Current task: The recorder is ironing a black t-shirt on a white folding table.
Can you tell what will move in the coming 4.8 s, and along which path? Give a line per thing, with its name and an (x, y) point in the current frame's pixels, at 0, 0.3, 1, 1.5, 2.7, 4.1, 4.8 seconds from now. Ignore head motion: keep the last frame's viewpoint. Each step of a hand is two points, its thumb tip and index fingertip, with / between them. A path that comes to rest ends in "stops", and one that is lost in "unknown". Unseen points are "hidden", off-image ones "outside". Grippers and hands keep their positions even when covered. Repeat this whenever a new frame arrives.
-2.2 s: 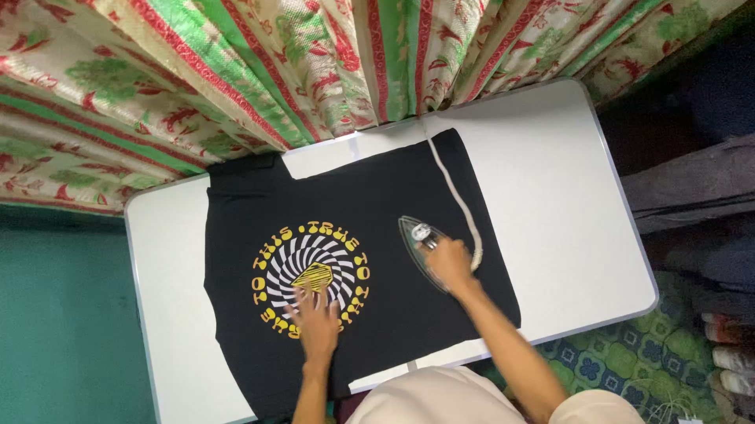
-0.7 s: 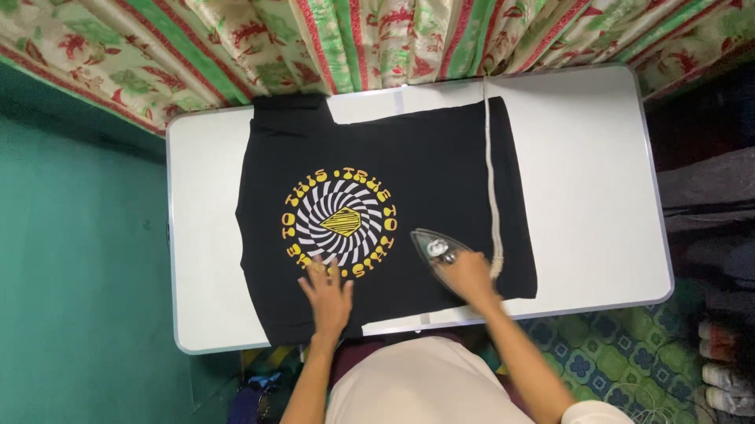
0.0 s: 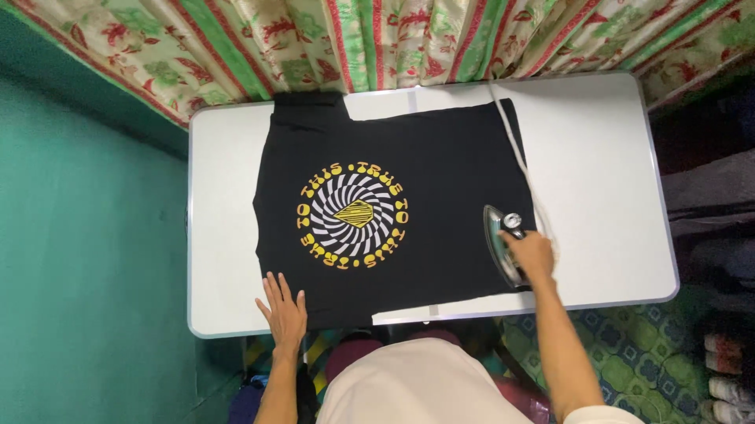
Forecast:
corded clothes iron: (506, 244) (494, 240) (333, 289) (320, 286) (298, 264) (433, 232) (374, 250)
left hand: (301, 291)/(282, 274) (298, 294)/(279, 277) (281, 314)/(270, 293) (281, 314)/(270, 292) (275, 290)/(267, 291) (295, 259)/(279, 238) (309, 248)/(298, 225)
right hand: (501, 230)/(515, 243) (486, 239)/(500, 242) (330, 307)/(344, 285) (317, 302)/(329, 283) (288, 275)/(307, 264) (429, 222)/(445, 230) (363, 263)/(375, 259)

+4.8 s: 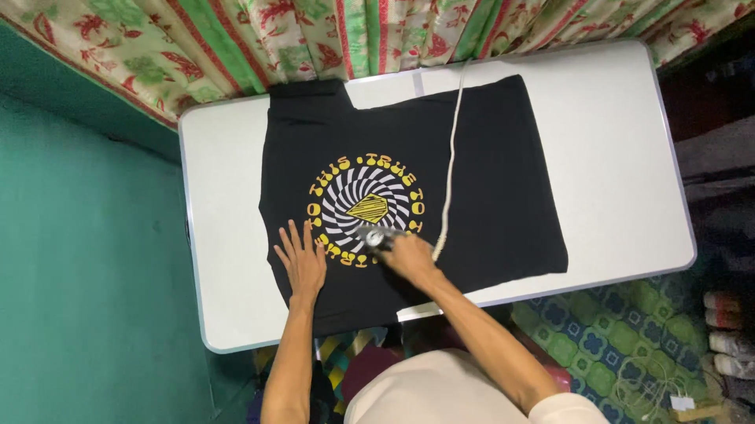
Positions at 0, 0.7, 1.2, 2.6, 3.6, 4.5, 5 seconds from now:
corded clothes iron: (389, 243) (473, 220) (402, 257) (499, 206) (491, 186) (343, 189) (315, 197)
left hand: (321, 246)/(306, 223) (314, 264)/(301, 241) (337, 273)/(313, 253) (409, 249)/(401, 226) (378, 246)/(365, 225) (266, 225)/(262, 209) (267, 214)/(255, 199)
right hand: (379, 256)/(390, 251) (465, 219)/(483, 221) (395, 270)/(409, 264) (491, 201)/(512, 209) (488, 177)/(500, 184) (335, 190)/(353, 185) (313, 211)/(330, 208)

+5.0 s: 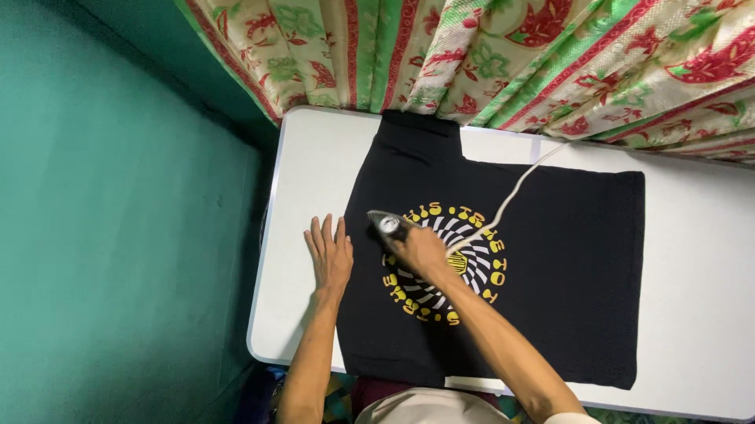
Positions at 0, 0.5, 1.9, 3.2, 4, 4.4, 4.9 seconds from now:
corded clothes iron: (399, 234) (396, 205) (567, 213) (642, 235) (667, 230) (582, 261) (637, 268)
left hand: (348, 237)/(341, 218) (359, 208)/(362, 182) (404, 199)/(392, 176) (404, 218)/(387, 198) (417, 199)/(399, 177) (521, 256)/(521, 228) (407, 260)/(386, 240)
right hand: (394, 249)/(410, 250) (387, 213)/(402, 219) (572, 203)/(582, 214) (645, 221)/(654, 238) (665, 218)/(664, 231) (574, 265)/(578, 265) (639, 253)/(648, 269)

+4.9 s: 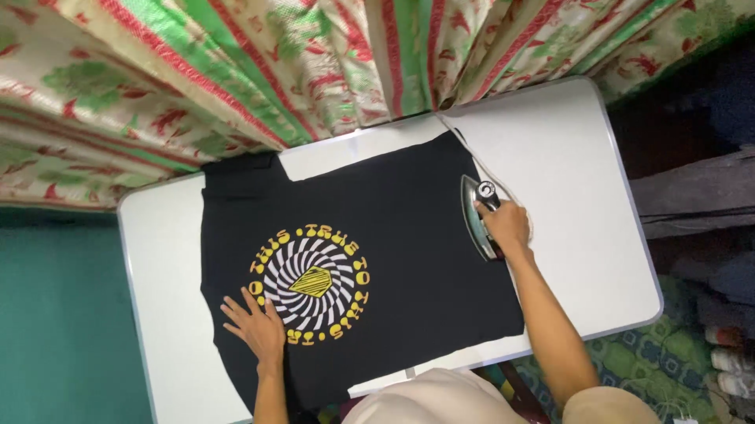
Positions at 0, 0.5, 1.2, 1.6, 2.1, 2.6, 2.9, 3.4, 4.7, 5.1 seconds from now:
corded clothes iron: (483, 216) (375, 318) (398, 310) (318, 362) (289, 371) (384, 314) (457, 283) (511, 268) (541, 201) (542, 181)
left hand: (266, 299)/(242, 289) (338, 323)/(325, 302) (267, 373)/(248, 356) (273, 382)/(249, 367) (252, 392)/(232, 375) (266, 377)/(245, 358) (266, 376)/(241, 357) (265, 374)/(242, 354) (413, 310)/(395, 288) (417, 311)/(395, 288)
right hand: (474, 203)/(495, 211) (362, 326)/(374, 308) (400, 306)/(420, 300) (325, 367)/(342, 354) (302, 377)/(315, 359) (386, 302)/(401, 297) (453, 261)/(479, 265) (502, 248)/(525, 253) (532, 204)/(543, 202) (534, 184)/(558, 183)

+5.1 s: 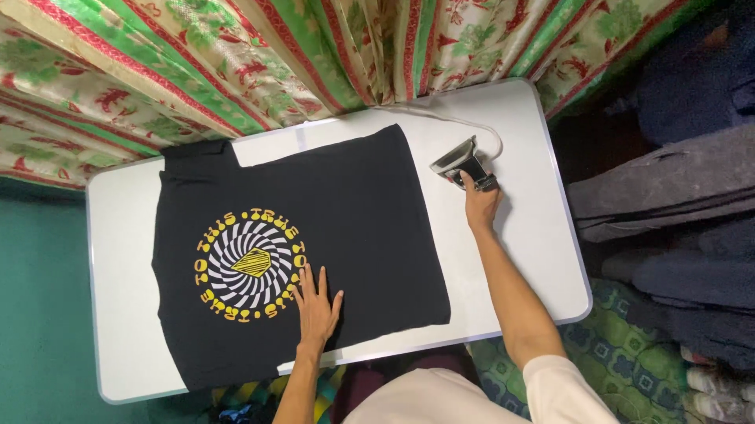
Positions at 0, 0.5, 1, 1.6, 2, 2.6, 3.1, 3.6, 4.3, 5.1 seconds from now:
left hand: (343, 291)/(324, 268) (365, 310)/(360, 285) (227, 347)/(196, 338) (220, 358)/(197, 344) (261, 335)/(246, 313) (251, 300)/(224, 286) (196, 296)/(168, 287) (275, 239)/(268, 222) (253, 212)/(244, 189) (218, 207)/(203, 187)
right hand: (460, 170)/(486, 170) (366, 306)/(365, 274) (412, 294)/(429, 269) (355, 307)/(354, 283) (272, 327)/(264, 305) (333, 275)/(337, 249) (386, 230)/(391, 209) (313, 219)/(306, 197) (342, 175)/(343, 151) (367, 159)/(369, 137)

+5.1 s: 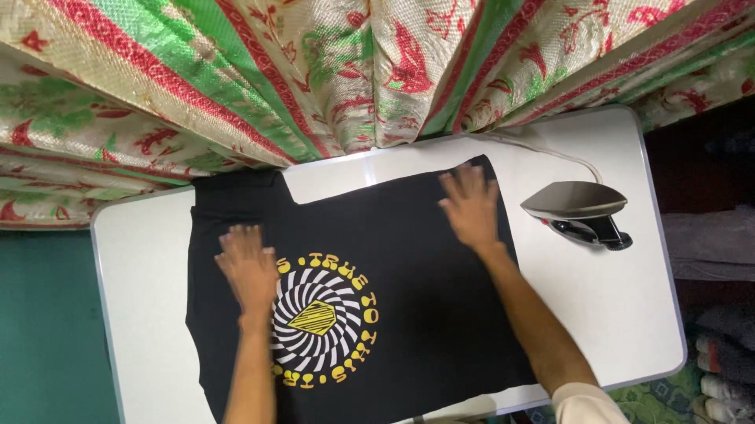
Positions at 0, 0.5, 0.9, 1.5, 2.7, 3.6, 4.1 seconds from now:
black printed t-shirt: (356, 304) (356, 304) (356, 304) (356, 304) (354, 294) (353, 288) (351, 282)
left hand: (270, 249)/(253, 226) (358, 301)/(352, 275) (286, 355)/(271, 337) outside/(247, 412) outside/(246, 420) outside (289, 412)/(285, 407)
right hand: (441, 200)/(443, 174) (374, 286)/(372, 258) (425, 309)/(431, 283) (480, 353)/(491, 328) (513, 325)/(513, 323) (509, 328)/(511, 324) (508, 328)/(511, 324)

